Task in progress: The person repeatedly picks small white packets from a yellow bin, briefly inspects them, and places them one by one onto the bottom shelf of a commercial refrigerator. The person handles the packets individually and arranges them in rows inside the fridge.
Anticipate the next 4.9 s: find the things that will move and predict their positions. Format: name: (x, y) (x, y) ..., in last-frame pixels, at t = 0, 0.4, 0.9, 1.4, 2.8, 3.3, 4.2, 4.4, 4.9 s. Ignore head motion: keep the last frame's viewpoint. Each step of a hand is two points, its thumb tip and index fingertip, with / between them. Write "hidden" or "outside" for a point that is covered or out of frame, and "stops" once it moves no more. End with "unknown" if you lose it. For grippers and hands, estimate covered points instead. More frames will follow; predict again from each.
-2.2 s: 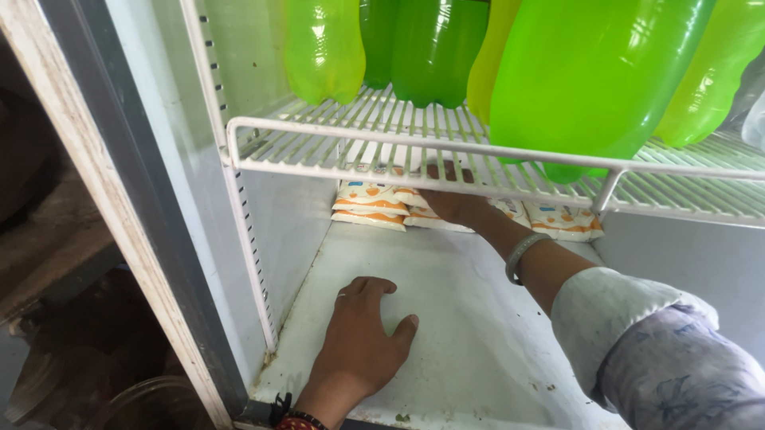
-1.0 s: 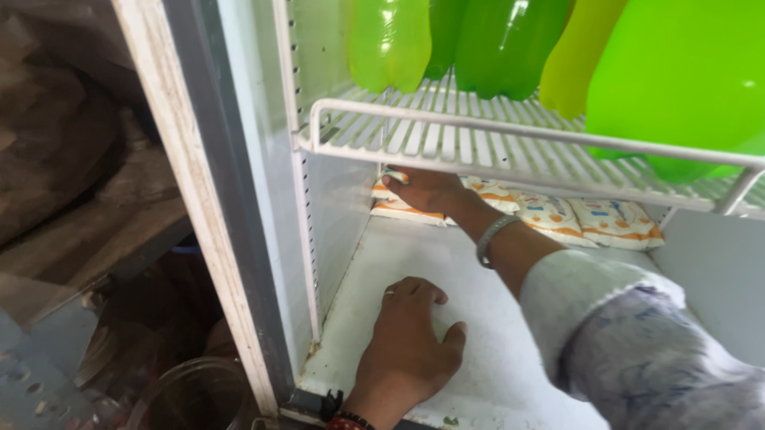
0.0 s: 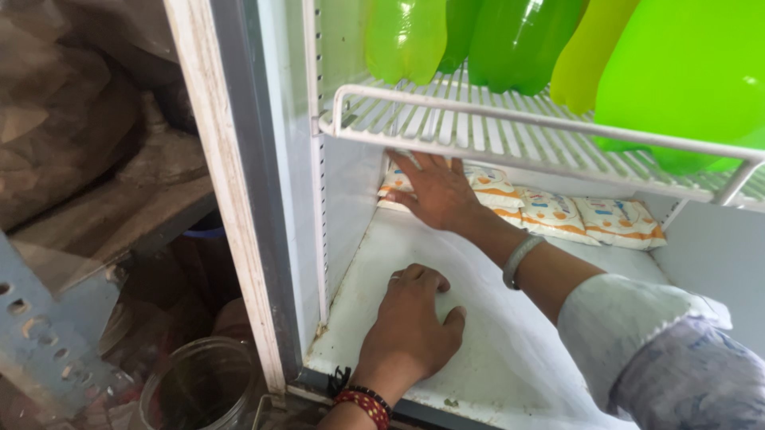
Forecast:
left hand: (460, 314)/(441, 291) (450, 301)/(435, 286) (170, 428)/(289, 395) outside unknown
right hand: (392, 196)/(395, 154) (396, 236)/(407, 229) unknown

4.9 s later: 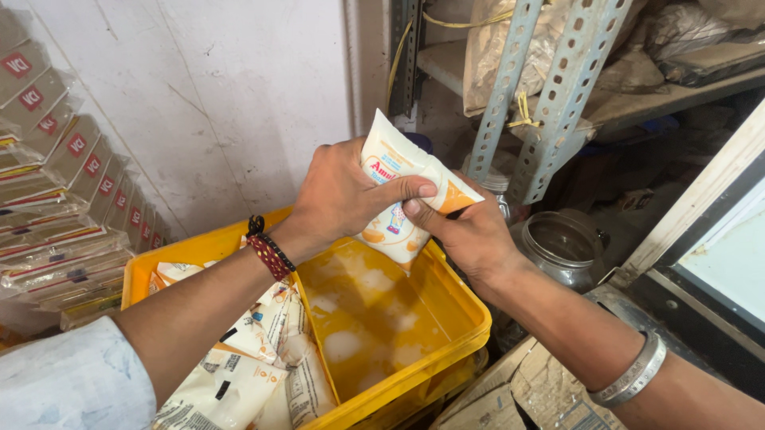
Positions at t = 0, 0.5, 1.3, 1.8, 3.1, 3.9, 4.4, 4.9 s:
white and orange milk packet: (409, 193) (409, 233) (430, 247) (428, 245) outside outside outside outside
left hand: (431, 188)/(407, 174) (411, 184)/(409, 218) (414, 199)/(401, 242) (409, 196)/(398, 245) outside outside outside outside
right hand: (408, 204)/(405, 181) (422, 203)/(400, 219) (443, 206)/(432, 228) (440, 203)/(439, 236) outside outside outside outside

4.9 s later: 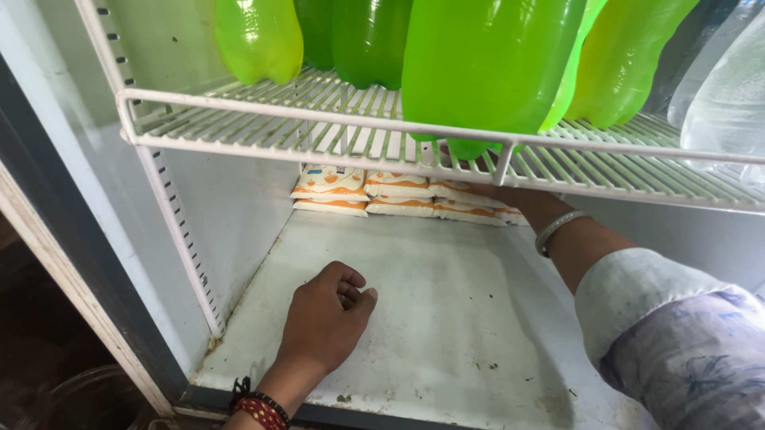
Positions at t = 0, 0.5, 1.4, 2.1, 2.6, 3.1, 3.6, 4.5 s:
right hand: (446, 180)/(451, 164) (417, 186)/(425, 161) unknown

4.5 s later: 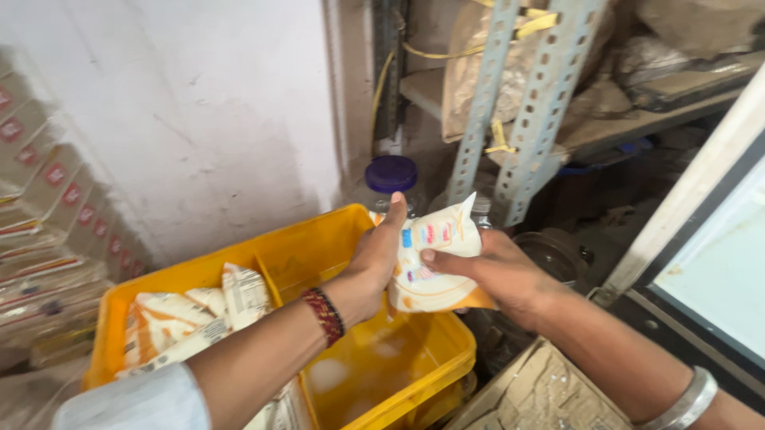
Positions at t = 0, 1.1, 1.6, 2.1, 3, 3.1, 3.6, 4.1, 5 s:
white and orange milk packet: (438, 259) outside outside outside outside outside outside stops
left hand: (400, 199)/(414, 232) outside outside outside outside outside outside (617, 260)/(634, 222) (199, 323)/(171, 318)
right hand: (423, 255)/(415, 252) outside outside outside outside outside outside (667, 311)/(700, 309) (242, 357)/(254, 365)

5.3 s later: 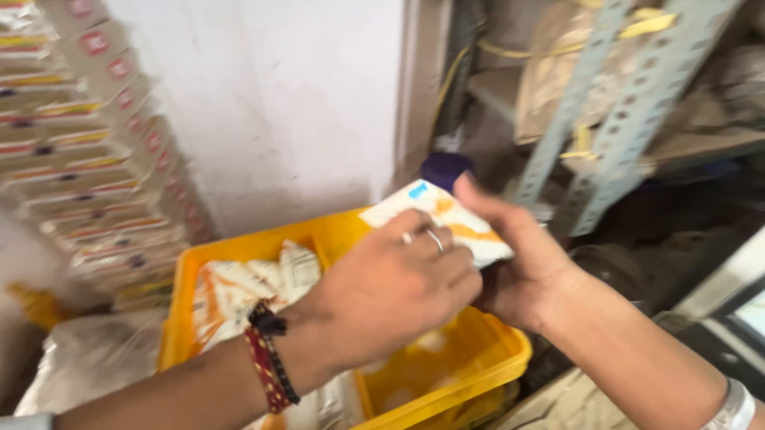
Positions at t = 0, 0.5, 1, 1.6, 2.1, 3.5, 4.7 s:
white and orange milk packet: (440, 225) (704, 212) outside outside outside outside outside
left hand: (436, 299)/(449, 283) (680, 139)/(647, 193) outside/(704, 184) outside outside outside outside
right hand: (480, 184)/(436, 210) (691, 203)/(655, 182) outside/(734, 184) outside outside outside outside

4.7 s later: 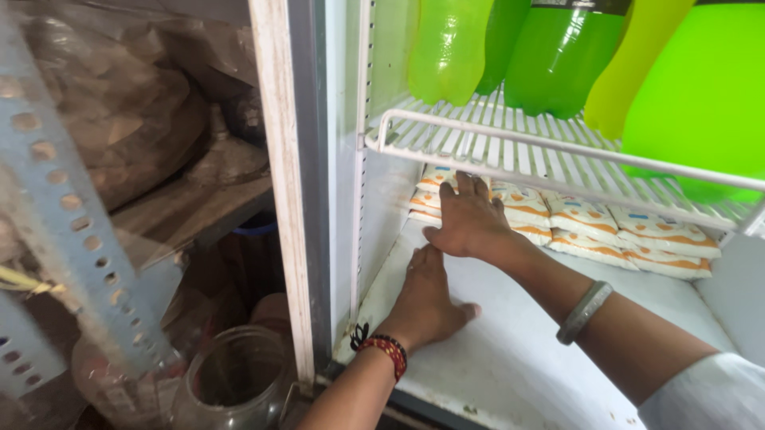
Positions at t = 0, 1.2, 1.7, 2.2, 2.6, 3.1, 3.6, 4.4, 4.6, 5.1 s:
white and orange milk packet: hidden outside hidden outside outside (96, 410) outside (389, 421) (432, 317) (478, 265)

